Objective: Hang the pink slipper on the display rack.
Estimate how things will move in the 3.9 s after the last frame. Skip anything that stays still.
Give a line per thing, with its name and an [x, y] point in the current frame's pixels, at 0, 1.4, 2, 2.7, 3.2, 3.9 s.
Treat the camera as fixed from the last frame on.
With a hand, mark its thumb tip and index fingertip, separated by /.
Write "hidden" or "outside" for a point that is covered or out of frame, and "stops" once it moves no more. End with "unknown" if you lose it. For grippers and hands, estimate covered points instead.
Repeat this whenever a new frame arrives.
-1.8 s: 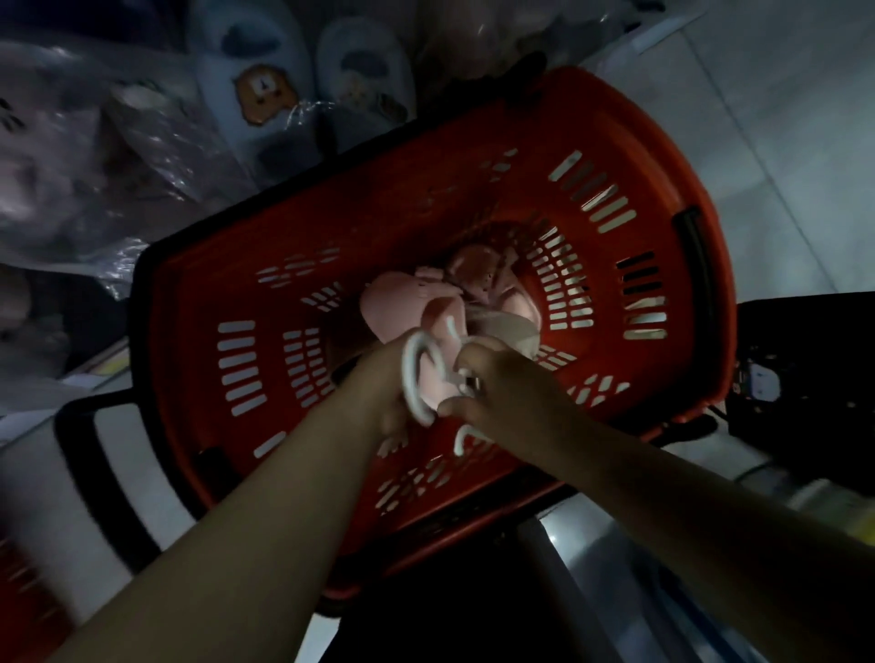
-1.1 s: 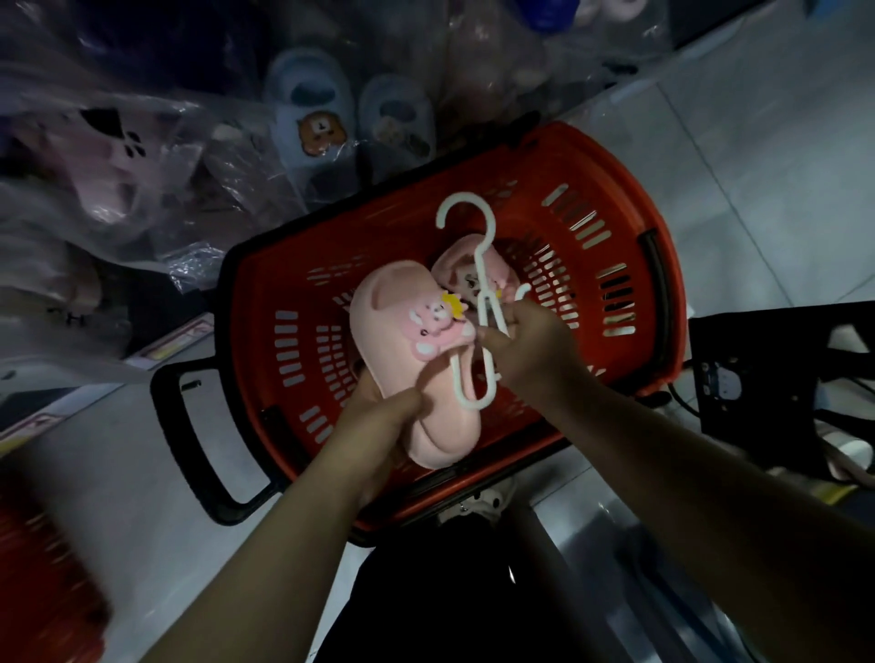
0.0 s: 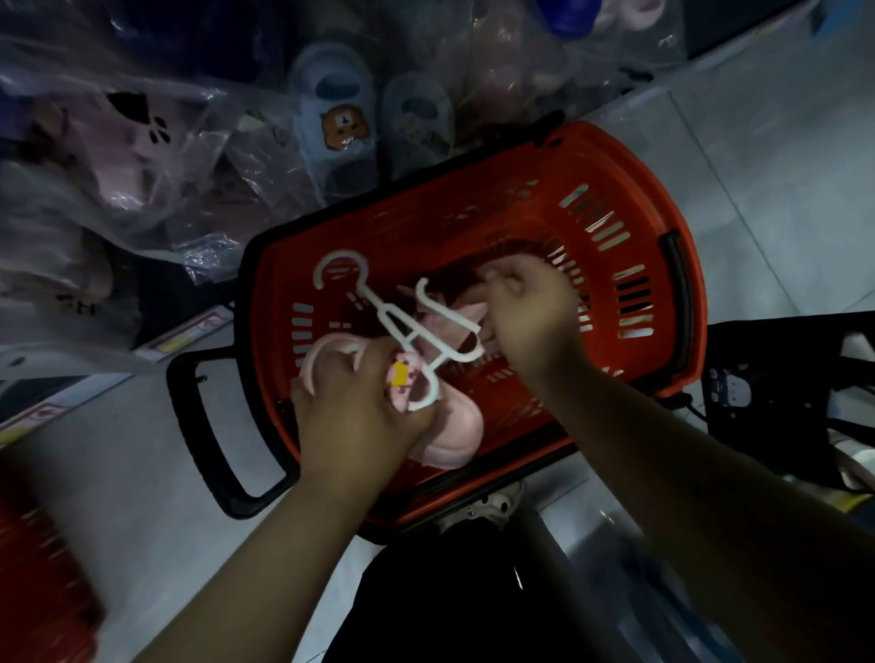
pink cartoon child's slipper: [417, 407] [411, 398] [222, 575] hidden hidden hidden
pink cartoon child's slipper with tag: [458, 321] [472, 266] hidden hidden hidden hidden
white plastic slipper hanger: [407, 328] [439, 309] [473, 314] hidden hidden hidden
left hand: [442, 402]/[399, 347] [453, 417]/[438, 362] outside/[369, 516] unknown
right hand: [491, 276]/[476, 276] [479, 266]/[476, 285] [577, 125]/[529, 135] unknown

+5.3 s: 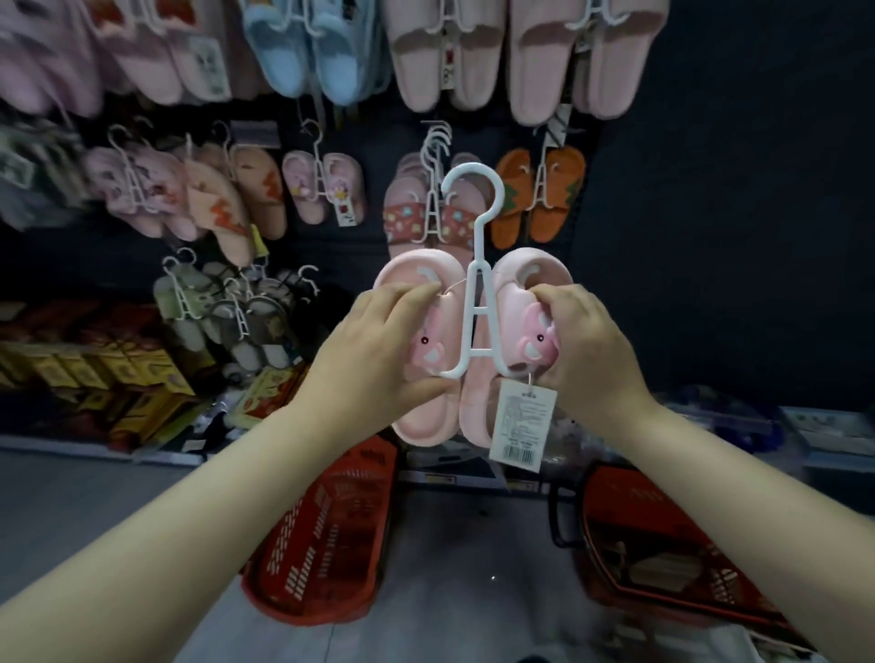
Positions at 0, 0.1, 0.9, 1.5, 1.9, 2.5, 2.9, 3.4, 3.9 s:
pink cartoon child's slipper: [428, 347] [402, 342] [306, 250] [306, 227] [315, 223] [308, 221] [296, 220] [311, 217] [310, 226]
pink cartoon child's slipper with tag: [517, 335] [490, 329] [365, 240] [360, 219] [366, 212] [345, 206] [339, 213] [346, 196] [344, 208]
white plastic slipper hanger: [479, 294] [446, 286] [329, 213] [326, 198] [333, 192] [313, 187] [310, 190] [319, 182] [320, 179]
left hand: [454, 385]/[434, 286] [422, 376]/[403, 280] [299, 266]/[299, 211] [276, 238]/[297, 203] [287, 218]/[309, 201] [279, 218]/[292, 193] [279, 223]/[287, 189] [293, 215]/[297, 199] [295, 205]/[295, 203]
right hand: [509, 364]/[533, 296] [478, 356]/[499, 288] [353, 246]/[358, 206] [352, 230]/[350, 197] [356, 222]/[355, 190] [340, 213]/[333, 181] [336, 223]/[330, 189] [336, 190]/[339, 177] [330, 182]/[342, 181]

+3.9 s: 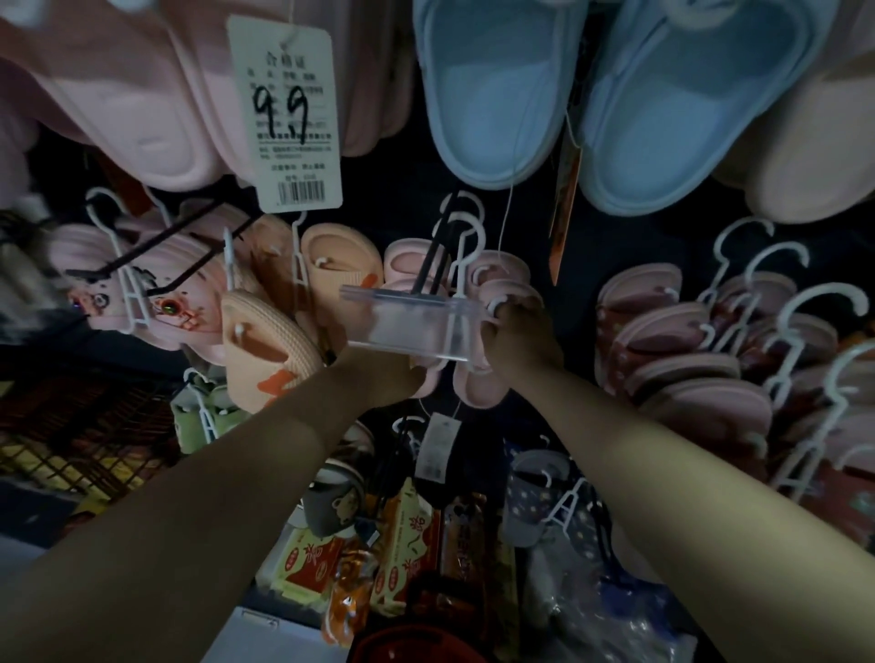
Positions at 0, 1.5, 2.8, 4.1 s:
pink cartoon child's slipper: [427, 369] [412, 330] stops
white plastic slipper hanger: [461, 301] [455, 325] stops
right hand: [487, 316]/[501, 305] outside unknown

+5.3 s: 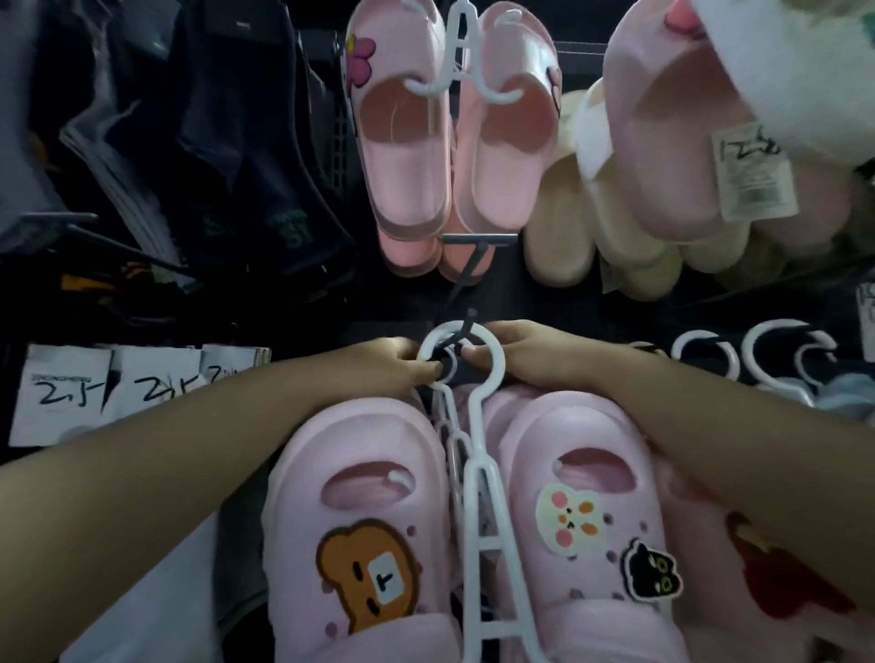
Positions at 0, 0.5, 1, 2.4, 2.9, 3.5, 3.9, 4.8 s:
pair of lilac clogs with charms on hanger: [479, 547] [472, 539] [469, 566] [452, 562] stops
pair of pink slippers with girl and red bow on hanger: hidden hidden hidden [813, 550] [756, 540] [739, 548] [767, 544] [726, 541]
left hand: [446, 366]/[443, 368] [431, 338]/[450, 334] [432, 350]/[447, 327] [832, 454]/[786, 372] [754, 414]/[741, 383] [713, 368]/[680, 387] [777, 434]/[728, 395] outside
right hand: [453, 352]/[445, 351] [481, 336]/[471, 339] [483, 352]/[480, 331] outside/[848, 369] [808, 407]/[777, 406] [754, 359]/[723, 355] outside/[829, 415] outside

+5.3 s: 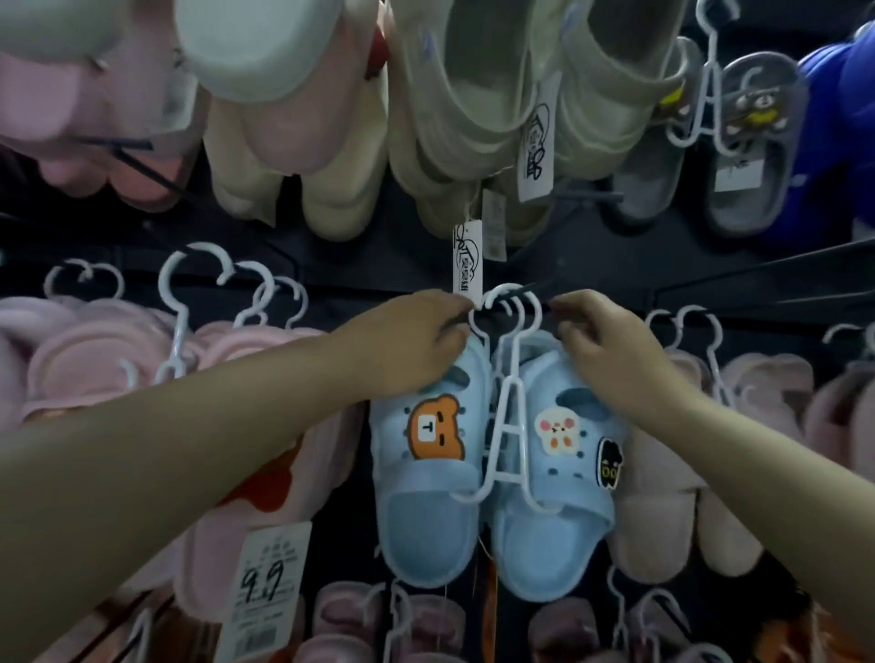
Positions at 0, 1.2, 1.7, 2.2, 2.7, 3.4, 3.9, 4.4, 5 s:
pair of blue clogs with charms on hanger: [495, 458] [484, 463] [491, 470] [476, 463] [422, 436] stops
pair of plain pale pink slides on hanger: [690, 472] [690, 472] [690, 472] [690, 472] [721, 459] [694, 453] [692, 463] [687, 453] [687, 453]
pair of pink ribbed smiley slides on hanger: hidden hidden hidden outside outside outside outside outside [846, 470]
left hand: [467, 325]/[472, 310] [488, 317]/[511, 280] [486, 355]/[505, 330] [530, 365]/[531, 365] [700, 408]/[678, 396] [701, 417]/[688, 410] [754, 438]/[750, 429] outside outside
right hand: [558, 318]/[543, 299] [531, 352]/[519, 317] [547, 384]/[534, 349] [584, 387]/[570, 342] [745, 407]/[713, 370] [725, 436]/[708, 387] [783, 446]/[759, 401] outside outside

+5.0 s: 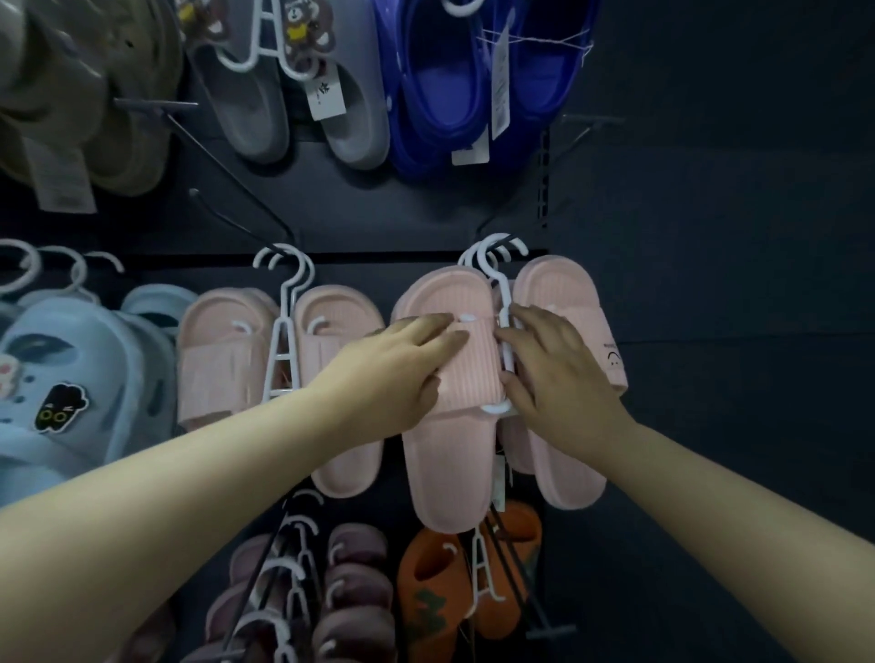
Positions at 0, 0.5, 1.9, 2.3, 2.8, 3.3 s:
left hand: [439, 368]/[470, 314] [430, 402]/[451, 323] outside/[240, 602] [238, 624]/[258, 610] [249, 589]/[276, 576] [258, 557]/[281, 527]
right hand: [505, 373]/[501, 334] [487, 377]/[488, 326] [285, 640]/[295, 599] [291, 618]/[287, 617] [307, 566]/[300, 552] [304, 538]/[304, 525]

